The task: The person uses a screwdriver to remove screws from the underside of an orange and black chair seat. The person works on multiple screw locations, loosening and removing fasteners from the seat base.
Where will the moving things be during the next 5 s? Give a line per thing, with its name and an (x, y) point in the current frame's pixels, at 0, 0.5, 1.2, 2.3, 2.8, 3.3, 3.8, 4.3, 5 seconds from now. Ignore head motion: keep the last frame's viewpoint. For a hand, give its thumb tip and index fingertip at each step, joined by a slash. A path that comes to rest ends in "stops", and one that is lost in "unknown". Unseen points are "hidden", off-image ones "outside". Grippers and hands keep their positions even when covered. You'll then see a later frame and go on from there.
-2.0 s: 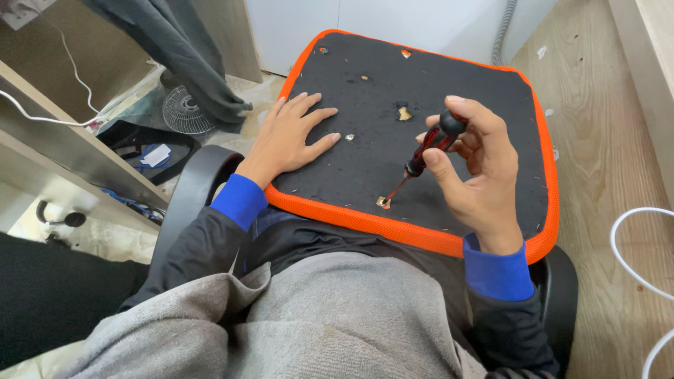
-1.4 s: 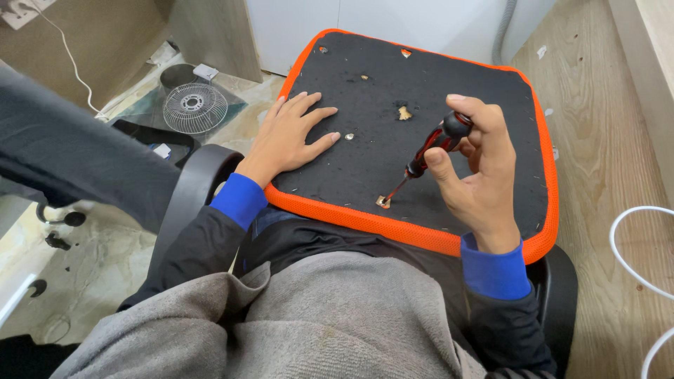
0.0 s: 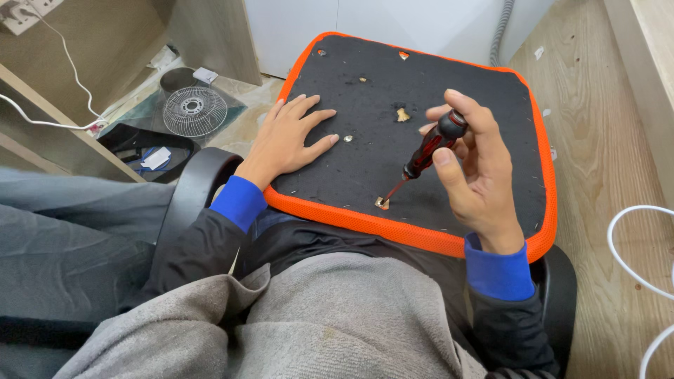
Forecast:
left hand: (334, 140)/(330, 114) (333, 140)/(329, 114) (334, 141)/(330, 115) (365, 174)/(363, 133) (358, 158)/(369, 135) (368, 173)/(369, 135) (391, 193)/(403, 165) (390, 194)/(401, 179) (390, 192)/(400, 176)
right hand: (437, 154)/(452, 102) (441, 156)/(456, 109) (417, 158)/(446, 106) (431, 162)/(453, 101) (421, 165)/(443, 110) (427, 155)/(450, 104) (415, 156)/(441, 113) (422, 149)/(443, 96) (410, 153)/(438, 101)

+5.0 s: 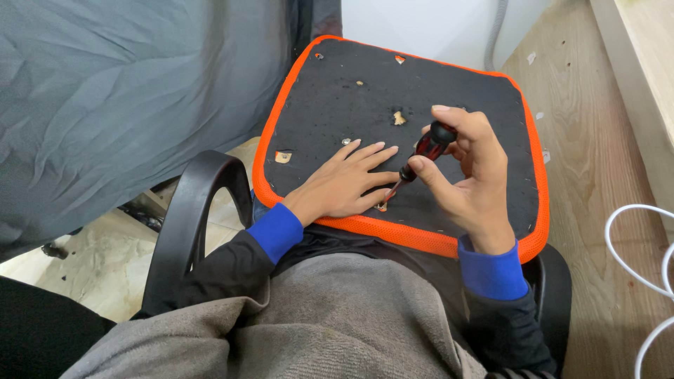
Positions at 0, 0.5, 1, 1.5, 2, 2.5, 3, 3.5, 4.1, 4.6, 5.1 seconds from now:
right hand: (409, 155)/(436, 104) (424, 145)/(444, 104) (437, 154)/(452, 106) (432, 160)/(445, 110) (423, 156)/(441, 105) (420, 153)/(440, 105) (414, 157)/(436, 112) (420, 161)/(435, 114) (428, 167)/(442, 113) (425, 164)/(439, 113) (411, 159)/(428, 111)

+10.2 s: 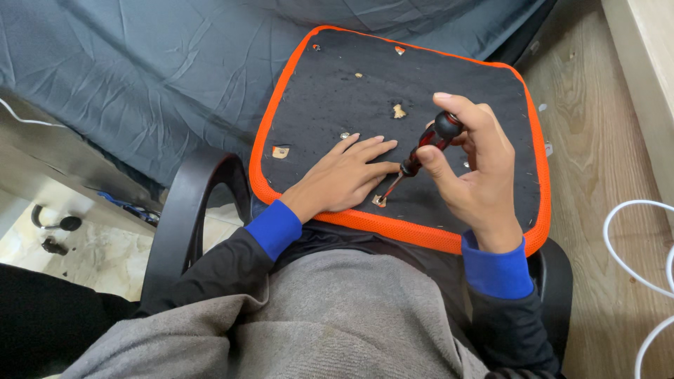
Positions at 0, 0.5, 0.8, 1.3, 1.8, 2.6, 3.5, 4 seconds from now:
right hand: (419, 148)/(441, 98) (423, 150)/(440, 93) (409, 153)/(436, 97) (413, 156)/(437, 105) (424, 141)/(440, 94) (413, 157)/(443, 110) (414, 149)/(437, 102) (412, 154)/(430, 106)

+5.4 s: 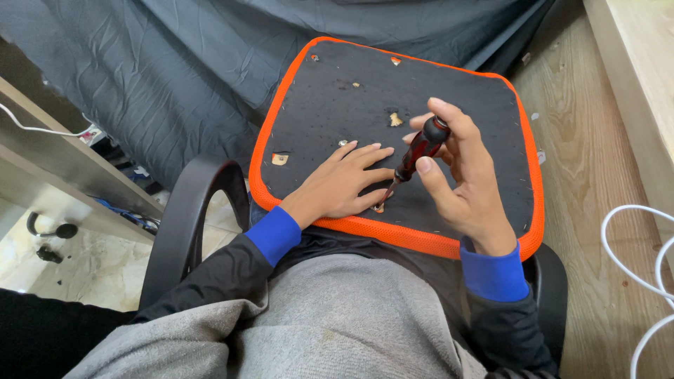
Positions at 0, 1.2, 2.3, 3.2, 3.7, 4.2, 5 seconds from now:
right hand: (417, 163)/(434, 105) (408, 159)/(429, 112) (422, 157)/(435, 111) (408, 158)/(426, 110) (399, 162)/(421, 115) (415, 156)/(429, 114) (399, 168)/(423, 117)

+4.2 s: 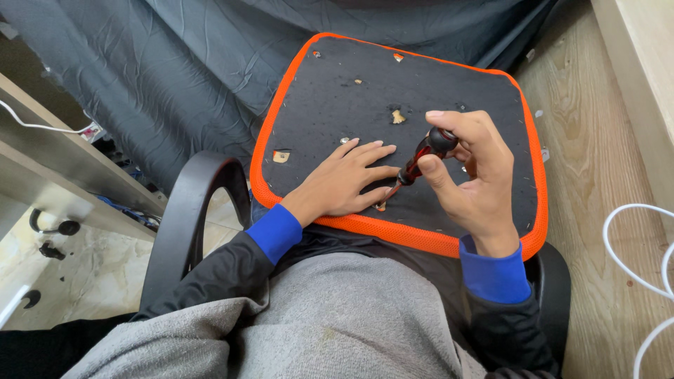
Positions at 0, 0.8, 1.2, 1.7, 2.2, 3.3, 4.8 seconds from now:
right hand: (417, 154)/(432, 112) (400, 166)/(425, 115) (410, 154)/(429, 104) (414, 160)/(434, 109) (416, 155)/(435, 108) (413, 154)/(430, 107) (421, 157)/(434, 109)

